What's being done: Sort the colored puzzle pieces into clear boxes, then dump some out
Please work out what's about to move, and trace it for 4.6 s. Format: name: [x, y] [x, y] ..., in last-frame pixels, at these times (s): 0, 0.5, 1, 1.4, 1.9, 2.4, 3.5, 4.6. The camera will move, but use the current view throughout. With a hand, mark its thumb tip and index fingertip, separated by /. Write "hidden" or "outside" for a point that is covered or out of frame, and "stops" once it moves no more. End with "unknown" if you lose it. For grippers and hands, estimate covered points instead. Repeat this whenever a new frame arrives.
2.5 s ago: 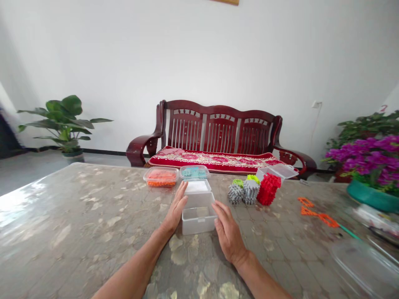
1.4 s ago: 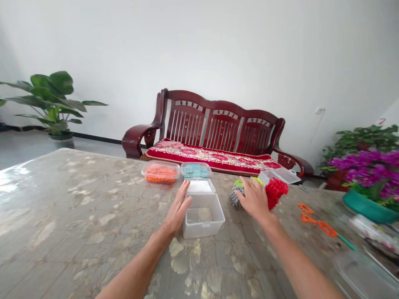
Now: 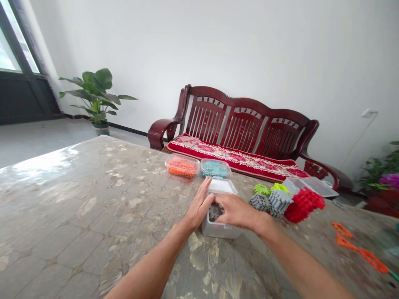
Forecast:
dark gray puzzle piece: [216, 211] [221, 218] [221, 218] [221, 218] hidden hidden hidden hidden
dark gray puzzle piece: hidden hidden [262, 201] [265, 195] [232, 208] [225, 216] [225, 216] hidden
dark gray puzzle piece: hidden hidden hidden hidden hidden hidden [240, 200] [217, 215]
right hand: [215, 219]/[211, 210] [233, 204]/[225, 195] [266, 208]/[254, 191] [264, 200]/[258, 186] [234, 218]/[225, 199] [257, 200]/[251, 187] [238, 212]/[233, 189] [258, 199]/[253, 188]

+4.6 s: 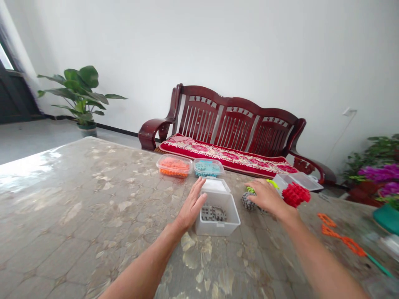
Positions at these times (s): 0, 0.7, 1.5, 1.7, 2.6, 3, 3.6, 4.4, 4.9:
dark gray puzzle piece: hidden hidden hidden hidden [248, 197] [240, 189] [210, 212] hidden hidden
dark gray puzzle piece: hidden hidden hidden hidden hidden hidden hidden [248, 198] [218, 205]
right hand: [250, 195]/[245, 185] [243, 196]/[240, 183] [237, 186]/[232, 183] [251, 198]/[243, 188] [253, 203]/[244, 193] [235, 197]/[232, 181] [211, 210]/[204, 204] [252, 204]/[244, 193] [219, 214]/[209, 199]

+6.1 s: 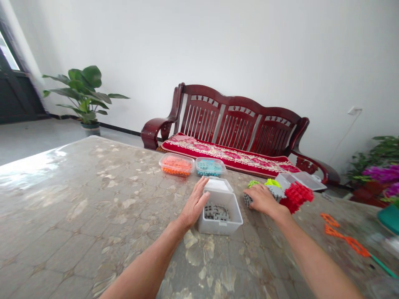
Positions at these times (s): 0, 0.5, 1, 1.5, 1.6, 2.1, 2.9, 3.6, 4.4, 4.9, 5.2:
dark gray puzzle piece: [249, 199] [228, 199] [217, 212] hidden hidden hidden hidden hidden hidden hidden hidden
dark gray puzzle piece: hidden hidden hidden [247, 200] [248, 200] [233, 191] [216, 212] hidden hidden hidden hidden
dark gray puzzle piece: hidden hidden hidden hidden hidden hidden [248, 202] [245, 191] [216, 211] hidden hidden
right hand: [253, 205]/[245, 195] [227, 206]/[220, 188] [231, 202]/[222, 193] [256, 206]/[244, 197] [255, 204]/[245, 196] [232, 199]/[227, 181] [252, 197]/[243, 185] [247, 196]/[240, 184] [238, 203]/[226, 197] [272, 195]/[269, 188] [274, 193]/[280, 186]

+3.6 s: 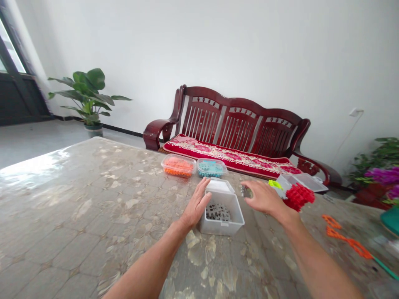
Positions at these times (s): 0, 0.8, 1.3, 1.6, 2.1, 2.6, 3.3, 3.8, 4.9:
dark gray puzzle piece: [246, 192] [218, 212] hidden hidden hidden hidden hidden hidden hidden
light gray puzzle piece: hidden hidden hidden [275, 192] [277, 195] [242, 195] [214, 215] stops
right hand: [248, 197]/[241, 185] [239, 204]/[228, 198] [273, 196]/[270, 189] [275, 194]/[281, 188] [277, 195]/[281, 191] [245, 202]/[245, 184] [222, 213]/[215, 216] [279, 191]/[279, 188] [239, 216]/[231, 200]

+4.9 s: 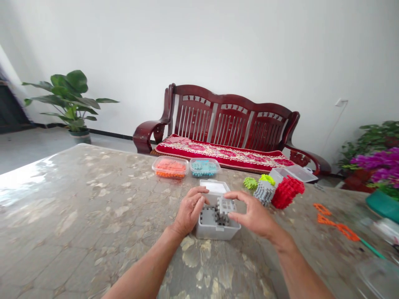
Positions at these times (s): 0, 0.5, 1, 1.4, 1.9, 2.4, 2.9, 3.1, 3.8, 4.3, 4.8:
light gray puzzle piece: [227, 206] [223, 220] [223, 220] [223, 220] [223, 220] [223, 220] hidden hidden hidden hidden hidden
light gray puzzle piece: hidden hidden [265, 187] [265, 186] [266, 186] [265, 185] [227, 208] [221, 219] [221, 219] hidden hidden
right hand: [232, 214]/[224, 199] [242, 194]/[237, 189] [264, 187]/[269, 181] [263, 189]/[268, 185] [265, 190]/[269, 185] [265, 189]/[271, 181] [237, 217]/[226, 198] [237, 213]/[227, 205] [264, 205]/[275, 202] [254, 200]/[270, 199] [257, 198]/[269, 200]

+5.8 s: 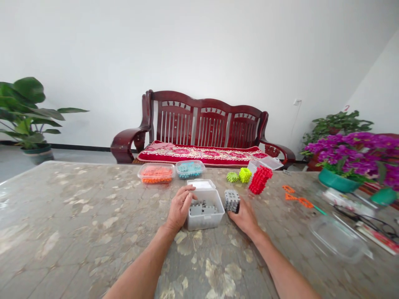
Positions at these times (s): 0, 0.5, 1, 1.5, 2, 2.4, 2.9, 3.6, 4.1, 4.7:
light gray puzzle piece: hidden [231, 197] [232, 196] [231, 197] [208, 205] [208, 205] hidden hidden hidden hidden
light gray puzzle piece: hidden hidden hidden hidden hidden [231, 197] [231, 198] [232, 194] [197, 204] [198, 207]
left hand: [190, 194]/[196, 201] [190, 194]/[196, 201] [190, 195]/[196, 201] [190, 195]/[196, 200] [190, 195]/[197, 200] [190, 195]/[197, 200] [190, 195]/[197, 200] [190, 195]/[197, 198] [190, 196]/[191, 185] [190, 196]/[196, 189]
right hand: [231, 210]/[233, 196] [229, 214]/[236, 193] [234, 204]/[235, 191] [233, 203]/[236, 190] [221, 201]/[218, 195] [231, 198]/[231, 188] [230, 202]/[231, 189] [231, 199]/[231, 186] [204, 207]/[199, 193] [232, 202]/[229, 189]

